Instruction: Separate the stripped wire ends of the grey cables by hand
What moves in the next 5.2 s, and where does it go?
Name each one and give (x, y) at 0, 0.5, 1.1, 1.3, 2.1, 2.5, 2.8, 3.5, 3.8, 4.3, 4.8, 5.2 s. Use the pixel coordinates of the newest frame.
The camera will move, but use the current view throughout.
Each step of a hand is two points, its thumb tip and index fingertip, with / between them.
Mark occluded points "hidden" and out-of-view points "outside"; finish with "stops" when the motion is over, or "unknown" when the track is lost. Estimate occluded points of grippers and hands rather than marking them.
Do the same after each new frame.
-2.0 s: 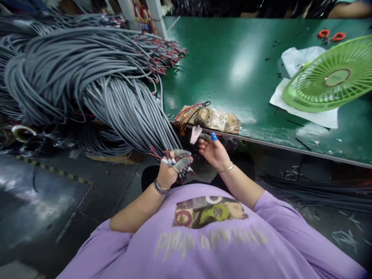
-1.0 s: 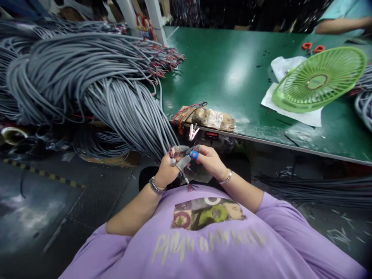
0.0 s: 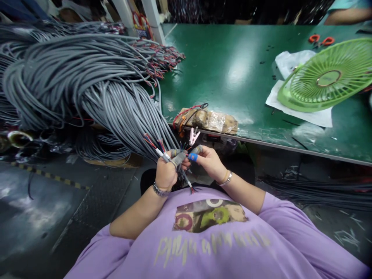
left hand: (186, 153)/(184, 154) (188, 158)/(186, 159) (188, 158)/(186, 162) (187, 157)/(185, 162) (193, 155)/(190, 158) (194, 154)/(190, 158) (192, 158)/(188, 162) (193, 153)/(188, 158) stops
right hand: (189, 156)/(193, 157) (187, 157)/(189, 153) (188, 155)/(192, 157) (187, 155)/(192, 157) (200, 127)/(190, 140) (200, 123)/(190, 136) (204, 124)/(189, 136) (199, 123)/(189, 135) (202, 124)/(189, 135) (200, 130)/(193, 139) (198, 123)/(190, 134) (203, 125)/(189, 134)

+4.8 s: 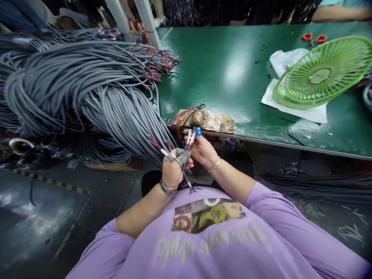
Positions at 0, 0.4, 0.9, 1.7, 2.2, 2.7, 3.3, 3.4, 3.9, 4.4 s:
bunch of grey cables with stripped ends: (176, 156) (174, 157) (174, 156) (176, 155) (173, 160) (181, 162) (179, 163) (183, 166) (176, 161) (169, 158)
left hand: (190, 152)/(187, 156) (188, 154)/(186, 159) (187, 152)/(186, 156) (189, 151)/(187, 156) (186, 158)/(184, 162) (195, 167)/(190, 168) (195, 169)/(191, 172) (198, 174)/(193, 177) (190, 160)/(188, 166) (181, 153)/(181, 158)
right hand: (195, 124)/(188, 134) (201, 125)/(187, 135) (195, 127)/(189, 135) (196, 126)/(185, 134) (198, 131)/(188, 145) (186, 162)/(190, 161) (185, 158)/(190, 158) (184, 156)/(189, 155) (188, 155)/(190, 156) (186, 152)/(190, 155)

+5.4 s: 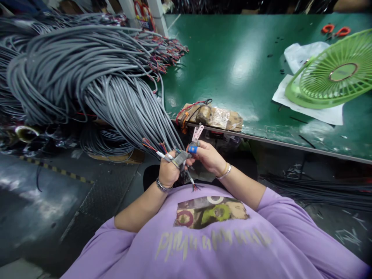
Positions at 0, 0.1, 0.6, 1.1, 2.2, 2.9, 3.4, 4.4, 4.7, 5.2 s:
bunch of grey cables with stripped ends: (174, 156) (174, 156) (174, 156) (175, 156) (175, 157) (179, 148) (179, 148) (180, 149) (177, 151) (181, 149)
left hand: (186, 152)/(187, 159) (186, 152)/(187, 158) (187, 155)/(187, 162) (187, 154)/(186, 159) (186, 154)/(184, 158) (194, 147)/(190, 153) (196, 150)/(191, 155) (196, 148)/(192, 155) (191, 149)/(189, 154) (194, 145)/(190, 153)
right hand: (188, 148)/(190, 151) (189, 149)/(189, 150) (189, 149)/(192, 153) (195, 145)/(193, 152) (192, 151)/(195, 153) (201, 123)/(190, 133) (207, 121)/(193, 134) (206, 120)/(192, 130) stops

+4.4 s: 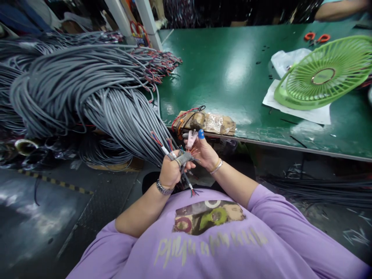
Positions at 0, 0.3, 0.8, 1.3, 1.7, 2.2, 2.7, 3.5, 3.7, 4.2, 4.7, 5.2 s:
bunch of grey cables with stripped ends: (176, 155) (173, 158) (176, 156) (173, 160) (174, 158) (175, 156) (173, 158) (176, 157) (175, 159) (175, 162) (176, 164) (177, 156)
left hand: (191, 153)/(188, 160) (186, 155)/(185, 160) (189, 150)/(186, 159) (186, 156)/(185, 161) (185, 153)/(185, 159) (187, 151)/(186, 157) (182, 153)/(182, 158) (185, 154)/(183, 156) (184, 157)/(182, 157) (184, 160)/(183, 162) (189, 161)/(188, 169) (190, 152)/(188, 162)
right hand: (200, 126)/(187, 136) (197, 129)/(188, 138) (197, 127)/(187, 137) (201, 128)/(187, 139) (198, 130)/(190, 141) (197, 127)/(186, 138) (197, 130)/(187, 138) (196, 127)/(189, 136) (200, 129)/(190, 138) (187, 154)/(187, 154) (193, 144)/(195, 149) (194, 133)/(194, 143)

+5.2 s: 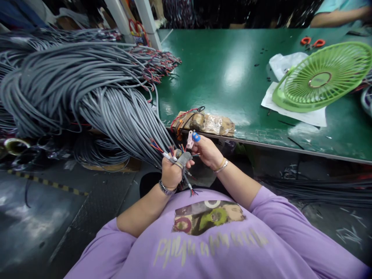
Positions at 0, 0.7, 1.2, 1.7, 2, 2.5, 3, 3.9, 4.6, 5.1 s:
left hand: (190, 153)/(187, 163) (191, 154)/(189, 164) (185, 158)/(185, 169) (188, 161)/(188, 170) (183, 157)/(183, 165) (181, 156)/(180, 165) (182, 158)/(181, 167) (183, 157)/(181, 167) (186, 161)/(184, 169) (187, 159)/(185, 169)
right hand: (193, 134)/(193, 144) (198, 126)/(185, 137) (196, 164)/(192, 157) (188, 157)/(192, 161) (189, 158)/(192, 160) (195, 153)/(194, 155) (191, 158)/(193, 159) (188, 157)/(191, 159) (196, 146)/(200, 152) (190, 156)/(190, 156)

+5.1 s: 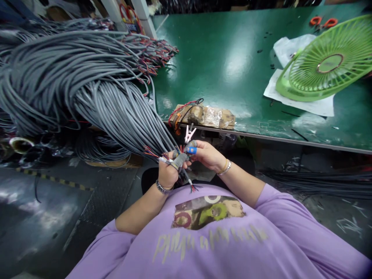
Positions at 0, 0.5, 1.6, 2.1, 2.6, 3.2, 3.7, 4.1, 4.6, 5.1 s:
left hand: (185, 154)/(184, 164) (181, 151)/(180, 161) (181, 152)/(181, 161) (185, 147)/(184, 155) (182, 152)/(182, 157) (188, 158)/(186, 166) (188, 148)/(187, 156) (189, 148)/(186, 157) (185, 152)/(184, 159) (185, 147)/(183, 154)
right hand: (188, 151)/(189, 151) (187, 151)/(189, 152) (196, 127)/(188, 141) (197, 120)/(185, 134) (199, 127)/(187, 142) (187, 151)/(190, 153) (194, 126)/(193, 138) (196, 120)/(185, 134) (199, 121)/(185, 136) (195, 122)/(184, 135)

